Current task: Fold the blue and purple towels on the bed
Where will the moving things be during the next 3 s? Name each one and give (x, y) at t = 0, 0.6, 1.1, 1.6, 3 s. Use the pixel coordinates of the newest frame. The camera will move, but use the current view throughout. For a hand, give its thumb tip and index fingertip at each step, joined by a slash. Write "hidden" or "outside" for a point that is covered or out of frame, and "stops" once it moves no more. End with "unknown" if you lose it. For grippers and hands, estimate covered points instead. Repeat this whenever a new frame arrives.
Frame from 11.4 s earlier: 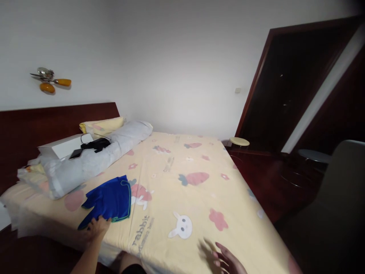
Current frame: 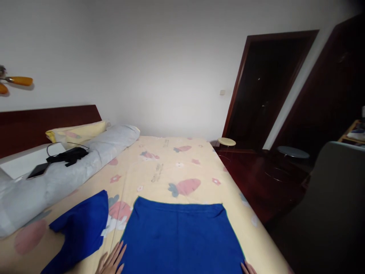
blue towel with green trim: (179, 238) (179, 238) (179, 238) (180, 232) (179, 230)
left hand: (120, 262)/(126, 245) outside/(130, 254) (141, 233)/(147, 225) (163, 208)/(165, 211) (167, 214)/(168, 201)

